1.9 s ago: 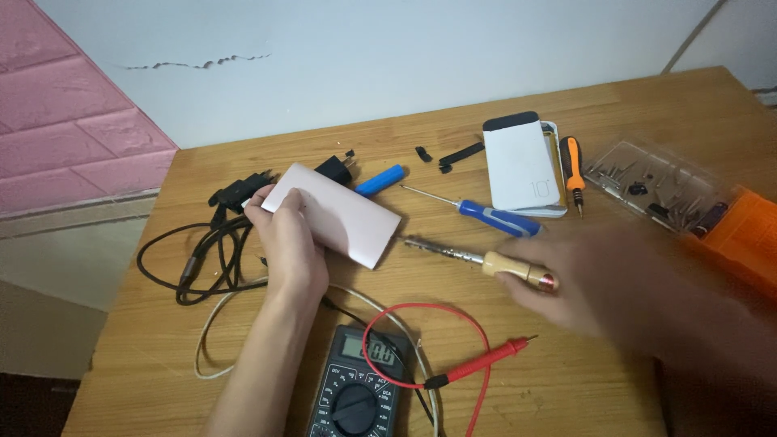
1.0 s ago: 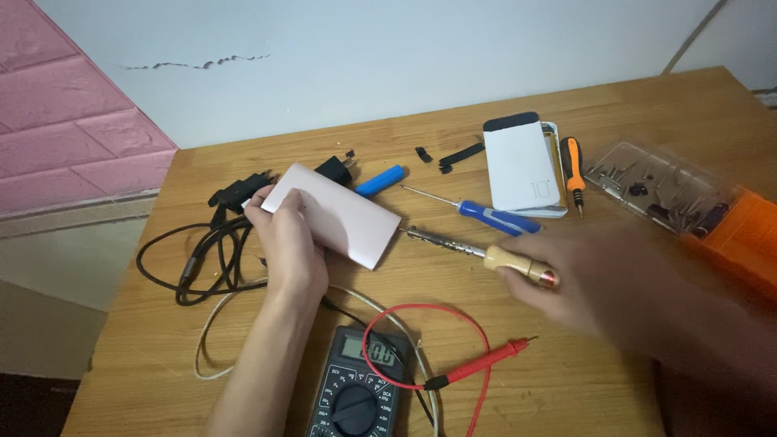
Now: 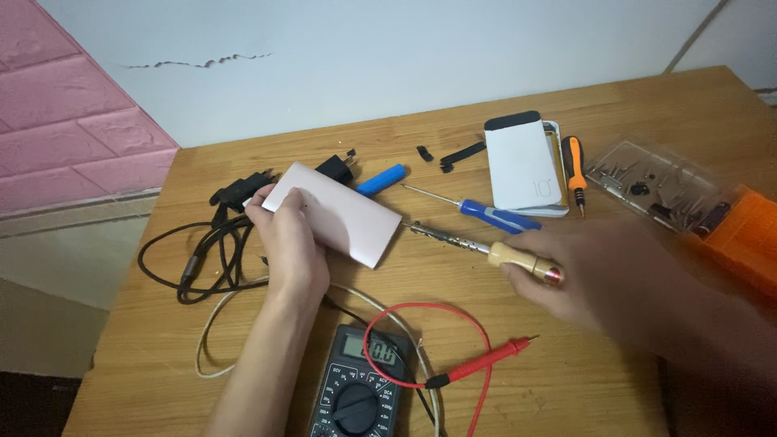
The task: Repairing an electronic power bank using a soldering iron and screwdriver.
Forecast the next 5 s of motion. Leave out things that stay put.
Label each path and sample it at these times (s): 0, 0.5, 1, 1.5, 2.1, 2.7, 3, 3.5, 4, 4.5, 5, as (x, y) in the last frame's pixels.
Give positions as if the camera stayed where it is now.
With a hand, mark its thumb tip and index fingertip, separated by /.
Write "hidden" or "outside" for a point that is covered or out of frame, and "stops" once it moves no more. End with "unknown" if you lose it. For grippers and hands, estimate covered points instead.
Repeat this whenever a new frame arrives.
pink power bank: (333, 215) (334, 214) (333, 213) (323, 193) (325, 184) (374, 208) (351, 203) (371, 200) (376, 208) (400, 211) (400, 224)
wooden-handled soldering iron: (503, 255) (494, 278) (495, 278) (542, 203) (524, 161) (516, 200) (520, 206) (519, 206) (519, 217) (513, 209) (512, 213)
white power bank casing: (524, 164) (524, 164) (524, 164) (524, 164) (524, 164) (502, 159) (502, 158) (510, 151) stops
left hand: (296, 197)/(279, 184) (296, 197)/(279, 183) (297, 195)/(279, 184) (280, 173)/(293, 178) (294, 166)/(311, 163) (379, 215)/(372, 185) (352, 205)/(344, 188) (357, 185)/(360, 175) (378, 194)/(379, 181) (429, 231)/(444, 205) (435, 250)/(452, 218)
right hand: (522, 278)/(508, 250) (512, 297)/(488, 272) (515, 301)/(491, 272) (569, 226)/(558, 203) (539, 177)/(531, 155) (533, 220)/(519, 184) (535, 225)/(520, 196) (533, 222)/(519, 195) (547, 223)/(538, 187) (522, 248)/(506, 222) (596, 160)/(604, 157)

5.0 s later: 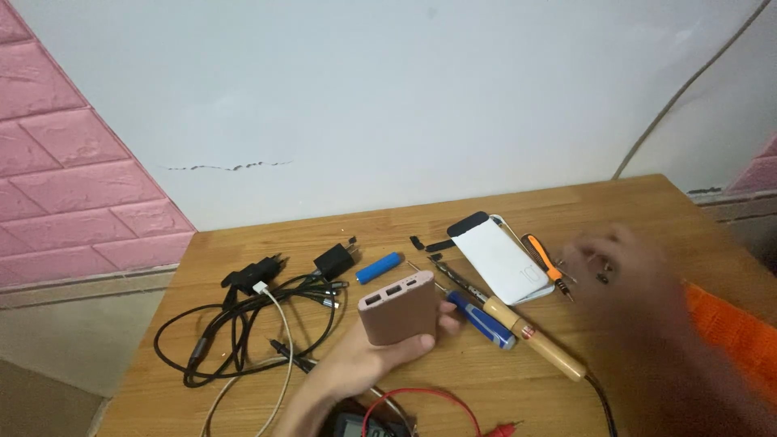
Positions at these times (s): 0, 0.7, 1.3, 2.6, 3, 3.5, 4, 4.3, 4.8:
pink power bank: (399, 312) (407, 315) (443, 378) (445, 377) (444, 376) (443, 376) (443, 375) (438, 375) (431, 372)
orange and black screwdriver: (544, 261) (540, 251) (537, 250) (564, 300) (564, 300) (561, 306) (560, 309) (557, 318) (552, 318)
left hand: (432, 340)/(446, 306) (433, 338)/(451, 301) (458, 403)/(487, 359) (467, 396)/(490, 351) (468, 394)/(491, 351) (466, 395)/(492, 352) (469, 396)/(491, 352) (459, 396)/(481, 345) (456, 394)/(473, 346)
right hand: (571, 257)/(577, 254) (556, 271)/(547, 241) (542, 262)/(551, 240) (570, 321)/(565, 295) (572, 327)/(565, 296) (568, 340)/(554, 308) (566, 338)/(562, 307) (550, 345)/(556, 314) (547, 351)/(554, 312)

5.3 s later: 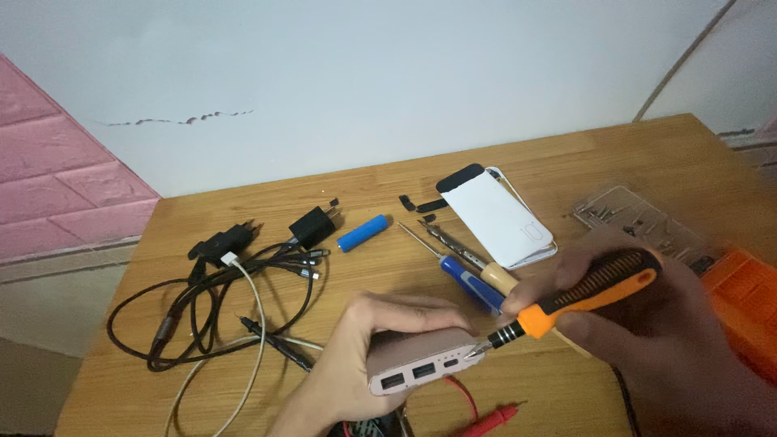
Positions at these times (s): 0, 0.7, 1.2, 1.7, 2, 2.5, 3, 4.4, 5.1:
pink power bank: (421, 357) (419, 358) (419, 352) (424, 349) (423, 352) (419, 333) (423, 338) (432, 355) (429, 353)
orange and black screwdriver: (572, 297) (571, 298) (573, 286) (531, 398) (531, 401) (521, 392) (528, 409) (537, 415) (577, 383)
left hand: (443, 377)/(471, 329) (440, 379)/(468, 331) (444, 376)/(464, 321) (448, 371)/(471, 322) (448, 374)/(470, 324) (450, 356)/(462, 307) (445, 363)/(466, 313) (454, 380)/(478, 327) (455, 382)/(478, 328)
right hand: (557, 335)/(566, 289) (561, 335)/(567, 295) (562, 304)/(564, 273) (500, 409)/(472, 347) (497, 412)/(473, 354) (479, 396)/(465, 329) (487, 419)/(463, 357) (504, 427)/(480, 370) (566, 416)/(549, 376)

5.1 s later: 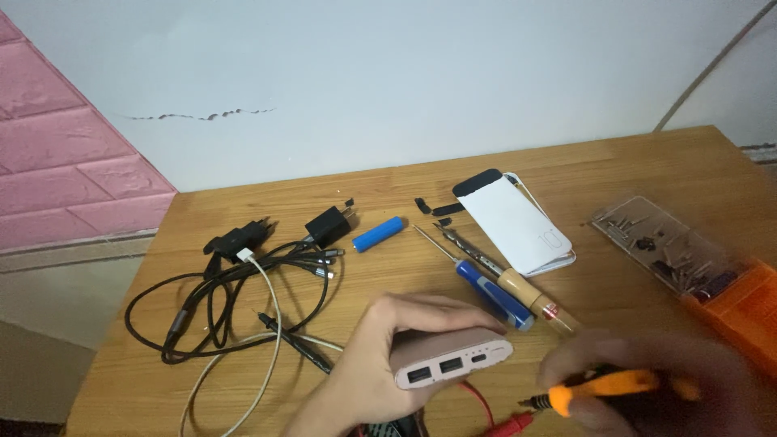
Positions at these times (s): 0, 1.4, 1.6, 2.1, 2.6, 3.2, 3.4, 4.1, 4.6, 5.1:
pink power bank: (448, 356) (454, 362) (454, 362) (457, 368) (458, 366) (436, 328) (415, 304) (397, 269) (401, 301) (409, 325)
orange and black screwdriver: (597, 390) (601, 396) (600, 397) (604, 390) (604, 402) (625, 372) (600, 338) (622, 195) (602, 218) hidden
left hand: (474, 385)/(499, 331) (486, 383)/(508, 336) (483, 385)/(507, 337) (492, 388)/(510, 342) (487, 381)/(513, 340) (468, 352)/(483, 312) (456, 327)/(469, 303) (424, 279)/(387, 225) (400, 277)/(364, 244) (409, 290)/(361, 277)
right hand: (585, 422)/(569, 382) outside/(572, 394) outside/(601, 402) (613, 425)/(631, 394) (619, 434)/(623, 420) (655, 390)/(600, 361) (587, 367)/(647, 319) (614, 217)/(611, 183) (600, 240)/(602, 204) (524, 283)/(522, 235)

